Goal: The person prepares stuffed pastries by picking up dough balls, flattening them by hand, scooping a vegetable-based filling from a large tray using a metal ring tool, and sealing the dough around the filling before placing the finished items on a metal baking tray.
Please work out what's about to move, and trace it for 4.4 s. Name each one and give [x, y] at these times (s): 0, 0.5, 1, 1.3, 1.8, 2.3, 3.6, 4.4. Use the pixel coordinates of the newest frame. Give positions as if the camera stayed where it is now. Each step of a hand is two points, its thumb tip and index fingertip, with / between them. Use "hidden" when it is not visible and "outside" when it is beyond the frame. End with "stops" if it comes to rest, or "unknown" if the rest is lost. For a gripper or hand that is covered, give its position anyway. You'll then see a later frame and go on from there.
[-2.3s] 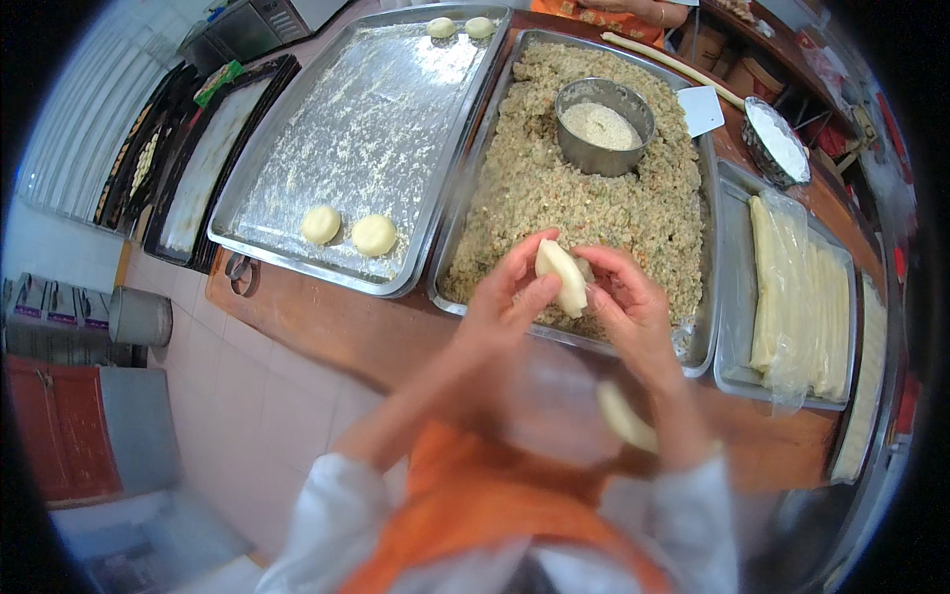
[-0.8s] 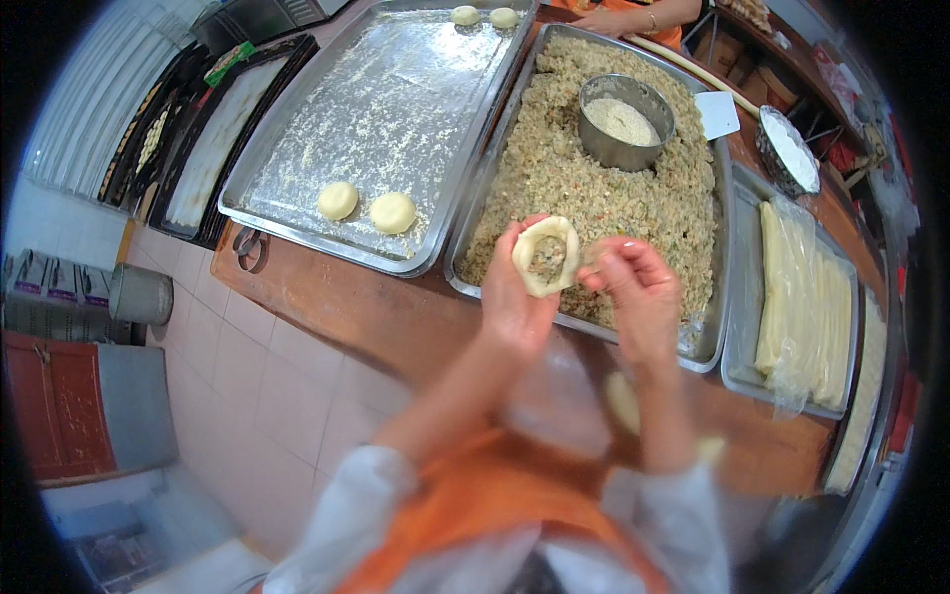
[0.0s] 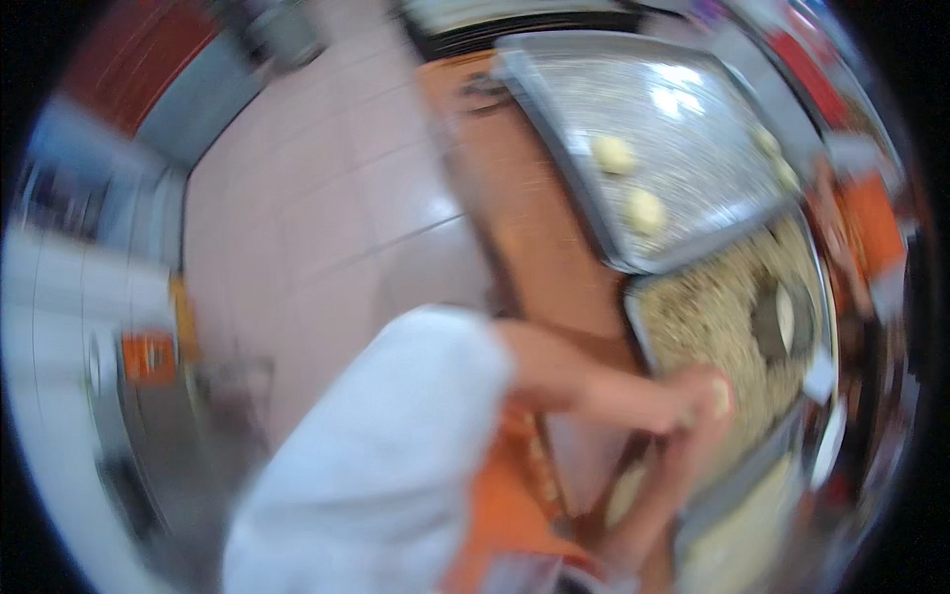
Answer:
pale stuffed dough ball: [718, 398] [702, 379] [654, 378] [655, 394] [657, 405] [626, 410] [633, 417] [632, 408]
left hand: [718, 401]/[727, 401] [708, 358]/[712, 369] [664, 323]/[678, 353] [659, 398]/[672, 380] [637, 372]/[657, 386] [615, 389]/[624, 389] [610, 387]/[617, 399] [619, 393]/[625, 397]
right hand: [709, 392]/[720, 374] [678, 383]/[699, 350] [633, 408]/[683, 344] [617, 411]/[679, 357] [644, 395]/[665, 379] [635, 396]/[647, 383] [656, 388]/[646, 370] [643, 404]/[641, 353]

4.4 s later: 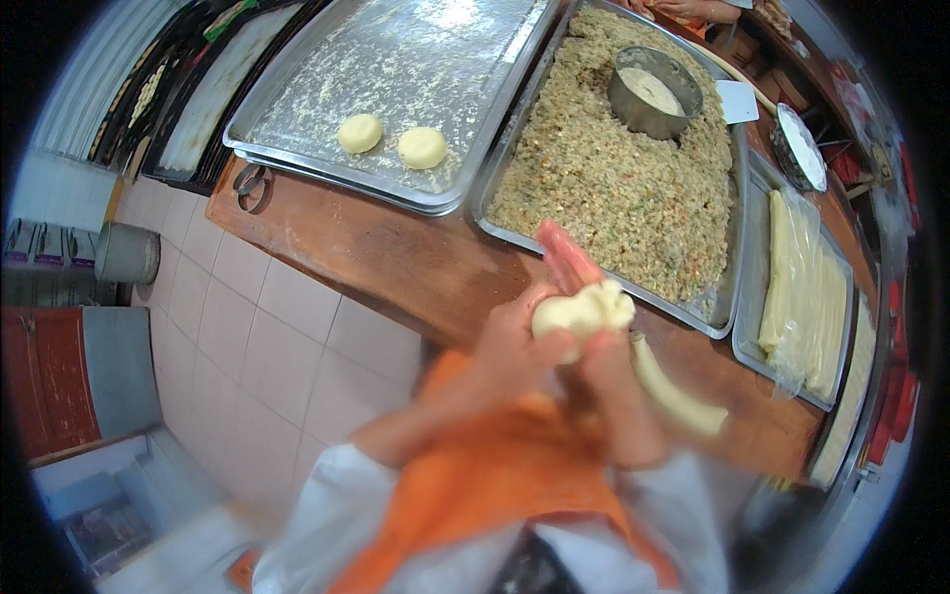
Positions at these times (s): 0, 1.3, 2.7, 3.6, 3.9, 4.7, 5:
pale stuffed dough ball: [576, 316] [571, 334] [526, 311] [530, 319] [531, 314] [412, 265] [413, 277]
small dough scrap: hidden hidden [573, 301] [575, 315] [576, 334] [630, 315] [601, 308]
left hand: [556, 309]/[572, 305] [566, 351]/[562, 296] [501, 300]/[515, 262] [502, 299]/[524, 283] [510, 303]/[522, 277] [417, 283]/[402, 243] [435, 322]/[410, 262]
right hand: [573, 312]/[543, 263] [594, 284]/[546, 304] [557, 316]/[553, 280] [561, 327]/[561, 304] [569, 341]/[567, 317] [605, 313]/[624, 302] [580, 313]/[593, 299]

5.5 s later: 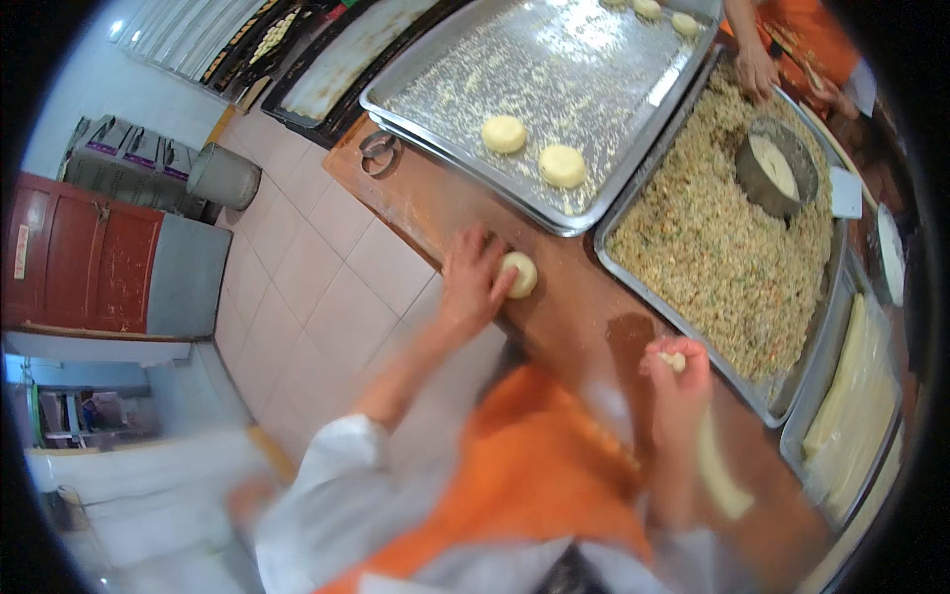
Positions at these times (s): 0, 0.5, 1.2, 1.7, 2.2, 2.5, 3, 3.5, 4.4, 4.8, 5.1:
pale stuffed dough ball: [517, 275] [465, 112] stops
long dough log: [717, 472] [717, 472] [717, 472] [717, 472] [718, 469] [642, 381] [612, 373] [641, 407] [632, 409] stops
small dough scrap: [674, 361] [662, 353] [661, 345] [687, 417] [674, 437] hidden hidden hidden hidden hidden hidden
left hand: [510, 274]/[500, 237] [466, 111]/[444, 81] [548, 193]/[544, 173] [683, 414]/[691, 408] [678, 449]/[691, 423] [580, 329]/[584, 311] [580, 341]/[588, 325] [611, 358]/[627, 336] [567, 321]/[582, 283] [567, 322]/[581, 284] [567, 331]/[578, 284]
right hand: [652, 360]/[667, 348] [644, 353]/[657, 344] [651, 348]/[668, 331] [747, 469]/[753, 454] [725, 503]/[748, 485] [693, 428]/[705, 415] [638, 438]/[659, 409] [586, 390]/[594, 367] [745, 328]/[777, 311] [751, 273]/[772, 250] [744, 248]/[760, 251]

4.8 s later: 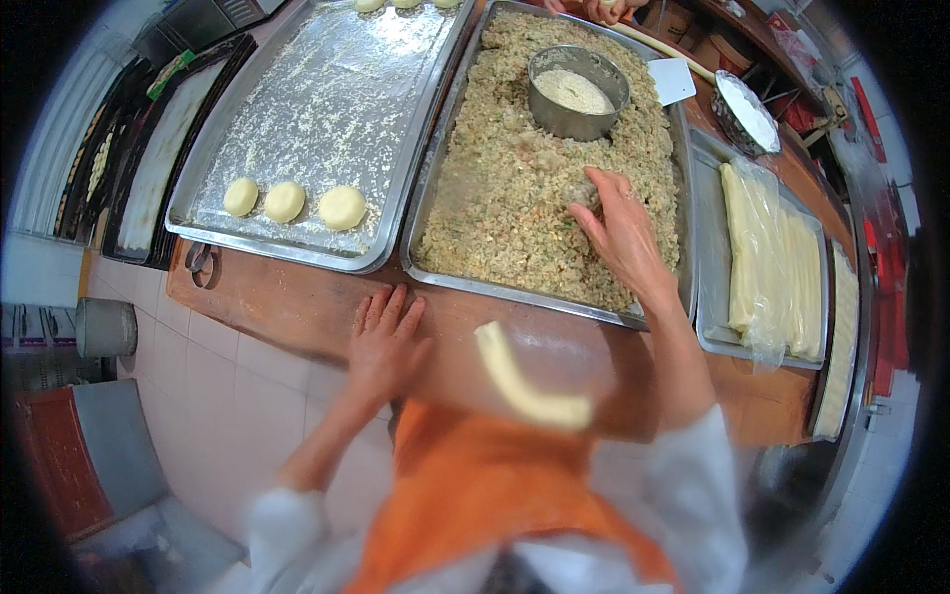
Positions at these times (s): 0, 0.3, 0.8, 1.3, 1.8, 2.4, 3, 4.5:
pale stuffed dough ball: hidden hidden hidden hidden [414, 342] [504, 230] [521, 233] [523, 240]
lump of vegetable filling: hidden hidden hidden hidden [602, 209] [536, 226] hidden [522, 244]
left hand: [423, 341]/[417, 301] [427, 350]/[415, 303] [440, 361]/[416, 299] [438, 349]/[418, 295] [406, 359]/[410, 330] [482, 197]/[504, 178] [496, 190]/[504, 173] [484, 211]/[517, 195]
right hand: [578, 207]/[593, 173] [564, 186]/[583, 179] [593, 157]/[591, 169] [555, 168]/[566, 182] [582, 194]/[580, 209] [549, 247]/[552, 207] [534, 267]/[534, 230] [557, 242]/[563, 211]

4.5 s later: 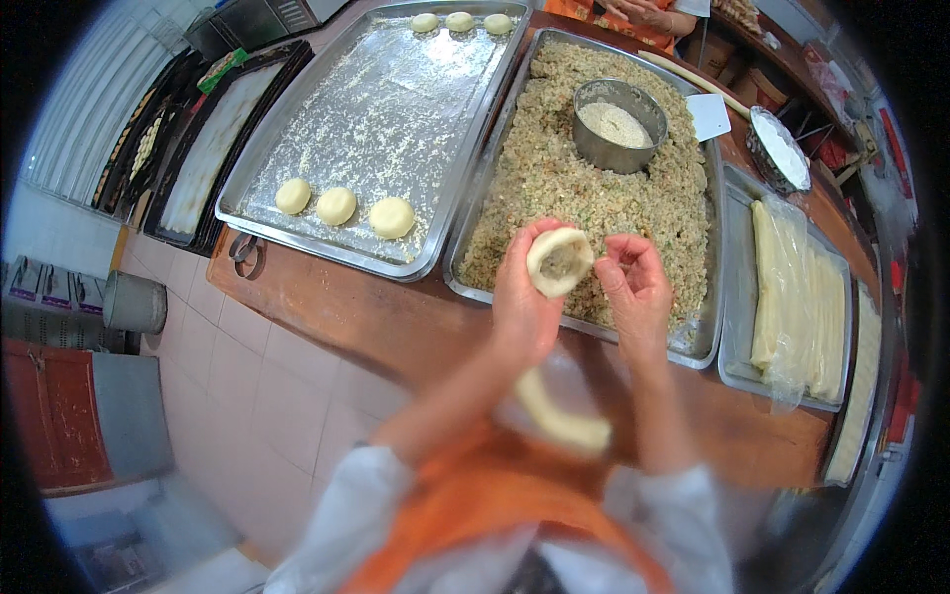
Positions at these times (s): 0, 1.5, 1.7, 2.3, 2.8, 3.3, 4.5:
pale stuffed dough ball: [560, 261] [588, 324] [571, 335] [563, 347] [557, 350] [549, 355] [546, 372]
left hand: [526, 230]/[557, 218] [544, 304]/[584, 291] [540, 317]/[559, 304] [541, 344]/[556, 314] [545, 347]/[561, 316] [546, 365]/[553, 325] [552, 387]/[537, 324]
right hand: [591, 265]/[598, 236] [558, 341]/[573, 280] [537, 350]/[562, 282] [550, 346]/[565, 318] [544, 348]/[565, 322] [541, 354]/[539, 307] [578, 342]/[516, 358]

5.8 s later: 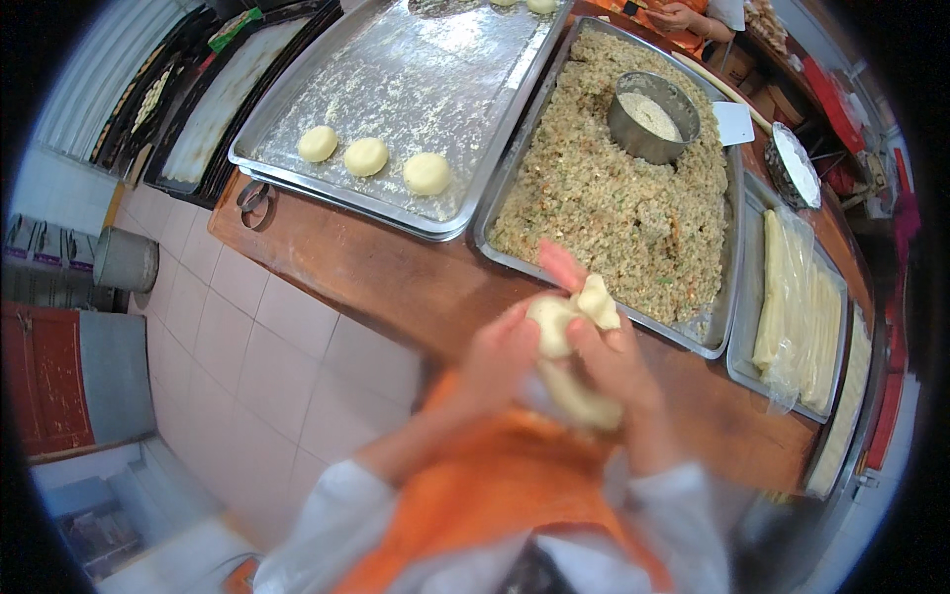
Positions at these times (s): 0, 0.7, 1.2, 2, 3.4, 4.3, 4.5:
pale stuffed dough ball: [554, 325] [549, 317] [537, 321] [508, 298] [389, 251] [274, 136] [274, 136]
small dough scrap: hidden [604, 316] [581, 333] [750, 296] hidden [585, 314] [524, 326]
left hand: [533, 319]/[551, 298] [519, 287]/[548, 277] [502, 285]/[530, 274] [520, 311]/[509, 263] [397, 265]/[370, 224] [325, 185]/[325, 171] [517, 331]/[523, 311]
right hand: [557, 316]/[544, 275] [584, 333]/[587, 314] [577, 349]/[575, 320] [714, 300]/[739, 305] [612, 310]/[623, 302] [568, 326]/[582, 299] [541, 331]/[540, 309]

